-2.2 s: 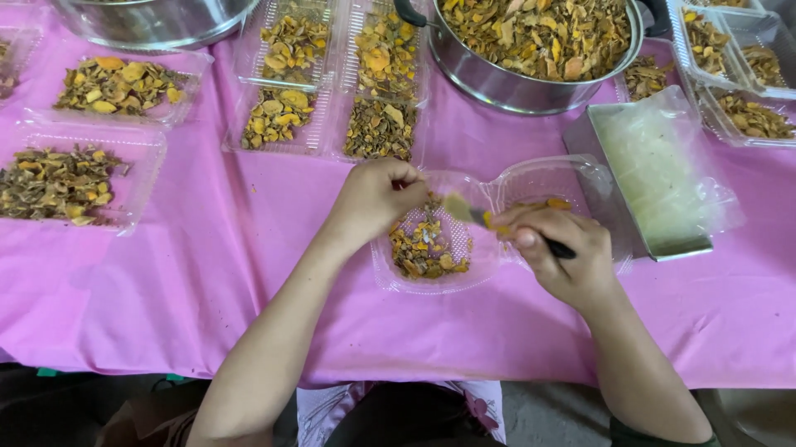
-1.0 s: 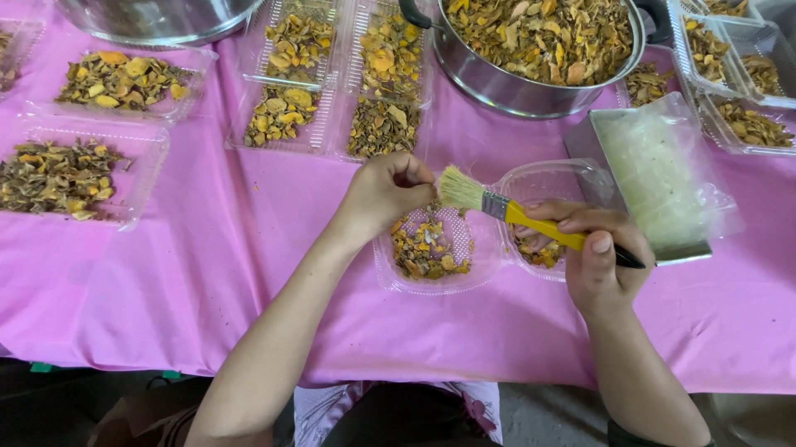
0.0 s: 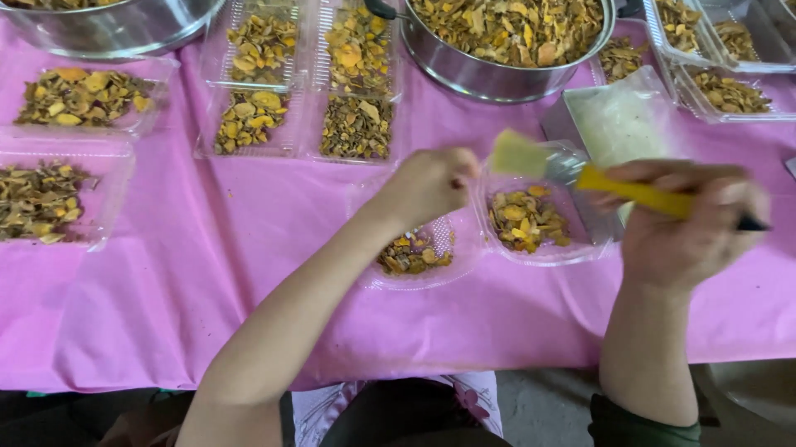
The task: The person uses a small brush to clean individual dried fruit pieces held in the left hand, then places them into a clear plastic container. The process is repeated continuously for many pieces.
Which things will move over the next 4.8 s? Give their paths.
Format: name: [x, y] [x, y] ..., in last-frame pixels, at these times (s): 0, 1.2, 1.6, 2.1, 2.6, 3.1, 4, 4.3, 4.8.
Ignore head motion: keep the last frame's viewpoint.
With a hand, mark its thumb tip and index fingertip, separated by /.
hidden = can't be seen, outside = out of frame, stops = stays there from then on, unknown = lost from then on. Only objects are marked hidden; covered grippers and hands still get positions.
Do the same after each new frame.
yellow-handled brush: [612, 185] [562, 184] [500, 215] [526, 201] [523, 205] [489, 234] [622, 160] [611, 166] [506, 208]
small dark dried fruit piece: hidden [436, 181] [411, 182] [419, 185] [419, 190] [413, 186] hidden hidden hidden
left hand: [462, 187]/[469, 187] [434, 188]/[446, 186] [421, 187]/[429, 173] [416, 193]/[421, 174] [422, 195]/[417, 186] [419, 182]/[422, 179] [419, 264]/[406, 240] [401, 274]/[397, 249] [407, 217]/[407, 213]
right hand: [708, 195]/[674, 192] [634, 179]/[601, 187] [582, 204]/[544, 210] [594, 210]/[553, 211] [571, 224]/[545, 215] [525, 237]/[507, 234] [700, 159]/[660, 159] [681, 163]/[647, 164] [536, 185]/[521, 202]

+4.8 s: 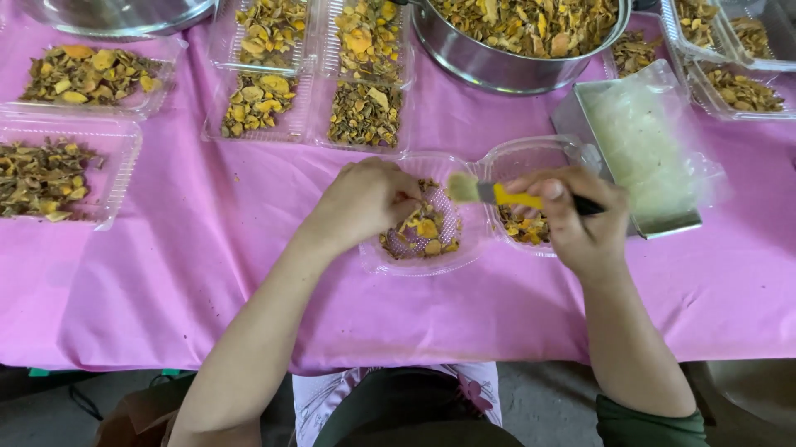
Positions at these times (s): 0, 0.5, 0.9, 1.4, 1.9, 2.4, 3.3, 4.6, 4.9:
yellow-handled brush: [517, 197] [518, 199] [482, 219] [537, 189] [504, 231] [512, 212] [499, 225] [501, 220] [550, 204]
tan and yellow dried fruit slice: [420, 199] [419, 174] [411, 161] [418, 164] [423, 177] [428, 184] [431, 193] [409, 152] [443, 150]
left hand: [415, 205]/[415, 202] [415, 171]/[415, 166] [410, 163]/[414, 160] [406, 156]/[414, 167] [414, 164]/[427, 166] [426, 176]/[433, 163] [428, 201]/[437, 175] [402, 169]/[404, 118] [442, 175]/[448, 128]
right hand: [550, 174]/[532, 192] [585, 205]/[547, 206] [538, 210]/[513, 217] [620, 191]/[578, 193] [603, 189]/[552, 205] [592, 210]/[552, 212] [564, 234]/[531, 230] [577, 222]/[541, 223] [616, 211]/[601, 207]

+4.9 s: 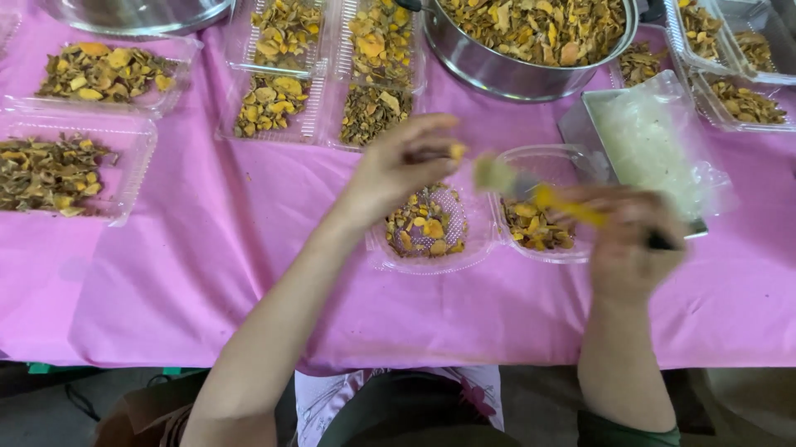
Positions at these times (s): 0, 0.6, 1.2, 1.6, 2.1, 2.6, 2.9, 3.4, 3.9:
yellow-handled brush: [562, 205] [648, 182] [533, 202] [499, 208] [539, 199] [554, 210] [672, 191] [578, 205] [516, 228]
round yellow dried fruit slice: hidden hidden [417, 151] [417, 151] [417, 168] [461, 185] hidden hidden hidden
orange dried fruit slice: hidden hidden [437, 226] [437, 226] [437, 226] [437, 226] [437, 221] [439, 215] [436, 188]
left hand: [455, 175]/[462, 129] [411, 228]/[417, 222] [419, 148]/[416, 144] [417, 147]/[418, 139] [413, 161]/[422, 155] [458, 176]/[465, 174] [471, 185]/[474, 202] [426, 217]/[423, 221] [423, 196]/[415, 204]
right hand: [628, 212]/[613, 209] [740, 205]/[704, 198] [618, 225]/[579, 226] [577, 229]/[547, 224] [618, 212]/[575, 210] [622, 213]/[597, 222] [773, 222]/[730, 214] [649, 216]/[622, 226] [573, 214]/[544, 228]

